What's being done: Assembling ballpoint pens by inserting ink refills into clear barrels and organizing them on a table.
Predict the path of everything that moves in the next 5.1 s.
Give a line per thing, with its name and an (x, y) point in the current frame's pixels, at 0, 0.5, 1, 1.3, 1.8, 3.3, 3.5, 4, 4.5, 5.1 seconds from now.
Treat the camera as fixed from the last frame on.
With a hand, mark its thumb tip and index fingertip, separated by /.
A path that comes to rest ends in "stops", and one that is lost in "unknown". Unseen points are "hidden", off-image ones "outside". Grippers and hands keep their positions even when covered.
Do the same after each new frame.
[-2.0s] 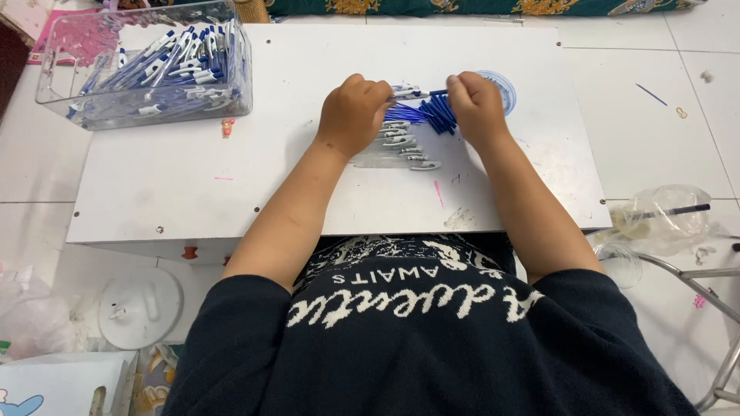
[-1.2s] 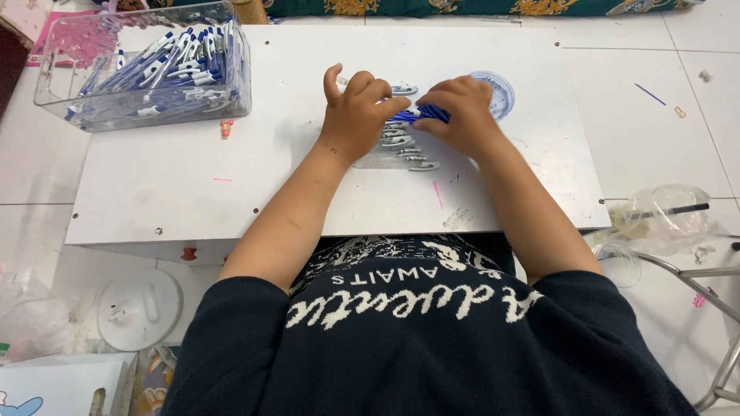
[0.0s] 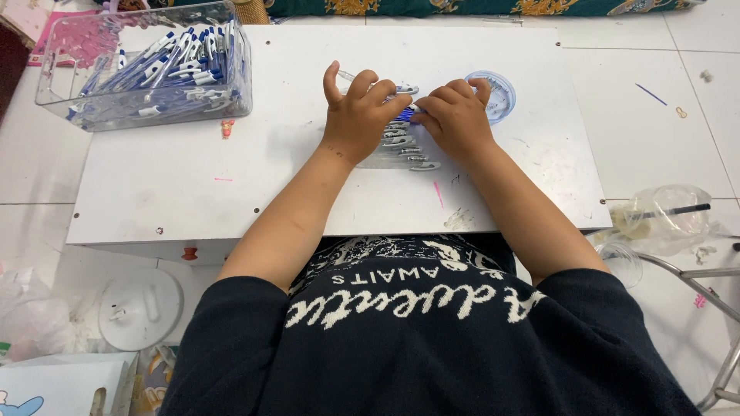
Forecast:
clear pen barrel with white clip: (372, 89) (374, 88) (372, 121) (372, 126) (369, 127) hidden hidden hidden hidden hidden
clear pen barrel with white clip: hidden hidden hidden hidden hidden (384, 105) (371, 99) (351, 101) (350, 108) (363, 95)
blue pen plunger: hidden hidden hidden hidden hidden (422, 105) (430, 90) hidden hidden hidden
left hand: (384, 93)/(403, 102) (395, 92)/(406, 102) (389, 130)/(400, 119) (393, 126)/(396, 114) (192, 33)/(172, 34) (398, 110)/(410, 103) (370, 109)/(409, 90) (360, 106)/(388, 92) (364, 113)/(395, 99) (373, 103)/(403, 104)
right hand: (412, 112)/(419, 109) (414, 110)/(421, 111) (477, 87)/(475, 83) (484, 93)/(483, 86) (510, 78)/(509, 82) (421, 105)/(419, 108) (451, 85)/(445, 88) (466, 105)/(457, 101) (435, 101)/(431, 104) (414, 113)/(416, 101)

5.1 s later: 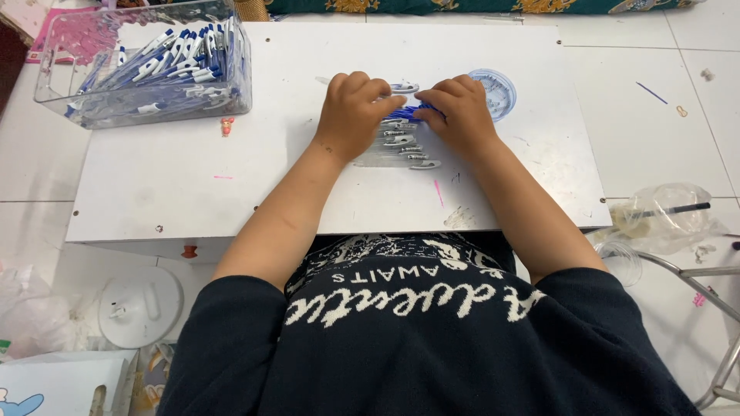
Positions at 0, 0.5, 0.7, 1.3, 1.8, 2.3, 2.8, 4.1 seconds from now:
clear pen barrel with white clip: (363, 91) (366, 91) (363, 112) (358, 120) (358, 120) (358, 120) hidden hidden
clear pen barrel with white clip: hidden hidden hidden hidden hidden hidden (367, 114) (368, 89)
left hand: (373, 100)/(403, 101) (382, 98)/(405, 103) (383, 113)/(397, 103) (347, 71)/(342, 66) (181, 77)/(191, 69) unknown
right hand: (415, 110)/(417, 98) (410, 112)/(413, 112) (438, 91)/(441, 90) (485, 81)/(487, 84) (496, 75)/(497, 81) (449, 82)/(449, 65) (411, 111)/(412, 106) (411, 121)/(415, 113)

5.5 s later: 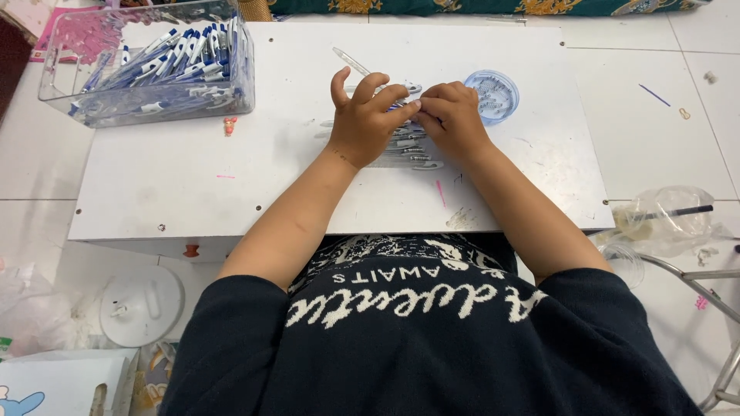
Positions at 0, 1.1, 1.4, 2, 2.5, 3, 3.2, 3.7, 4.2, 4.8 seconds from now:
clear pen barrel with white clip: (370, 76) (361, 120) hidden hidden hidden hidden hidden hidden hidden hidden
clear pen barrel with white clip: hidden hidden hidden (215, 13) (381, 82) (378, 100) (364, 99) (365, 104) (343, 96) (367, 85)
blue pen plunger: hidden hidden hidden hidden (427, 78) (429, 92) (442, 80) hidden hidden hidden
blue ink refill: hidden hidden hidden hidden hidden hidden hidden (407, 100) (437, 70) hidden
left hand: (398, 99)/(417, 107) (247, 6)/(244, 9) (249, 34)/(229, 50) (215, 13)/(216, 24) (392, 84)/(413, 67) (392, 103)/(423, 93) (373, 102)/(414, 85) (397, 107)/(416, 80) (365, 90)/(389, 74) (385, 95)/(412, 102)
right hand: (417, 109)/(413, 111) (501, 78)/(497, 80) (495, 78)/(492, 81) (504, 75)/(500, 76) (433, 98)/(432, 82) (431, 96)/(431, 97) (463, 78)/(460, 81) (436, 111)/(441, 97) (475, 72)/(468, 75) (416, 114)/(418, 101)

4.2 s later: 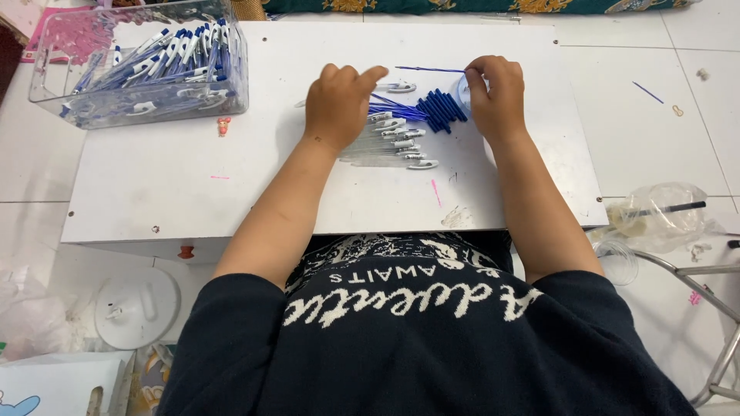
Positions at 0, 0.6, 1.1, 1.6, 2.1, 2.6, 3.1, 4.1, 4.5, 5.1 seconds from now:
clear pen barrel with white clip: (338, 95) (362, 84) (368, 85) (367, 119) hidden hidden hidden hidden hidden hidden
clear pen barrel with white clip: hidden hidden hidden hidden hidden (204, 22) (371, 112) (356, 102) stops
left hand: (359, 89)/(383, 73) (379, 94)/(407, 101) (392, 94)/(407, 110) (398, 123)/(404, 114) (255, 20)/(255, 17) (208, 37)/(189, 25) (399, 115)/(408, 97) (365, 107)/(396, 89) (373, 110)/(400, 96) (381, 108)/(397, 102)
right hand: (469, 71)/(462, 74) (411, 113)/(412, 100) (408, 113)/(411, 113) (465, 79)/(467, 80) (483, 79)/(488, 86) (490, 68)/(491, 76) (420, 95)/(420, 93) (461, 87)/(459, 91) (422, 111)/(428, 99) (417, 99)/(415, 95)

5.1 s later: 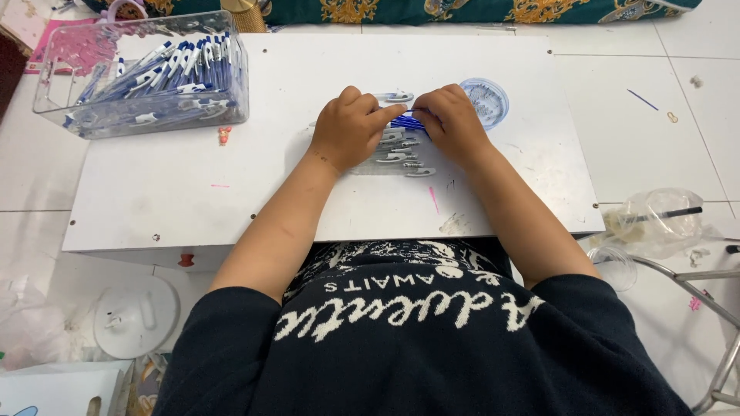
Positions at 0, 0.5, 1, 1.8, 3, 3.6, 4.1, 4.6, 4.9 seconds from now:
clear pen barrel with white clip: (357, 118) (333, 103) (363, 103) (363, 124) hidden hidden hidden hidden hidden
left hand: (381, 119)/(397, 112) (349, 100)/(370, 84) (382, 111)/(404, 118) (389, 131)/(398, 123) (417, 169)/(422, 125) (282, 26)/(268, 24) (219, 85)/(204, 87) unknown
right hand: (417, 110)/(414, 105) (441, 104)/(435, 103) (405, 122)/(409, 120) (466, 91)/(466, 93) (469, 99)/(471, 98) (509, 82)/(505, 87) (496, 86)/(494, 91) (466, 81)/(465, 81) (419, 113)/(419, 98)

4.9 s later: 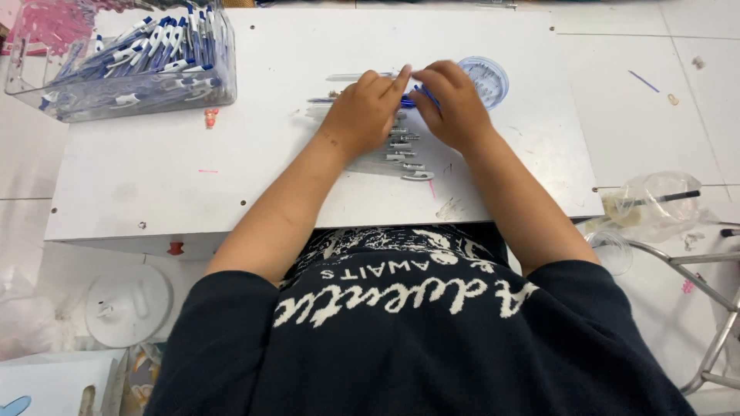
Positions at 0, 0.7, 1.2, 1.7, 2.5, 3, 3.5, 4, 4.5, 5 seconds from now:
clear pen barrel with white clip: (361, 99) (324, 87) (343, 97) (320, 85) (353, 91) (347, 82) (353, 92) (366, 118) hidden hidden
left hand: (390, 105)/(407, 68) (352, 86)/(374, 78) (378, 104)/(398, 97) (358, 79)/(375, 61) (386, 92)/(415, 95) (396, 88)/(416, 89) (375, 89)/(399, 77) (406, 130)/(420, 110) (229, 1)/(217, 5) (207, 57)/(180, 54)
right hand: (414, 93)/(413, 76) (453, 79)/(453, 82) (405, 105)/(410, 101) (416, 93)/(421, 89) (404, 104)/(412, 107) (405, 101)/(402, 99) (426, 78)/(421, 77) (485, 79)/(480, 73) (509, 67)/(501, 69) (495, 72)/(491, 75)

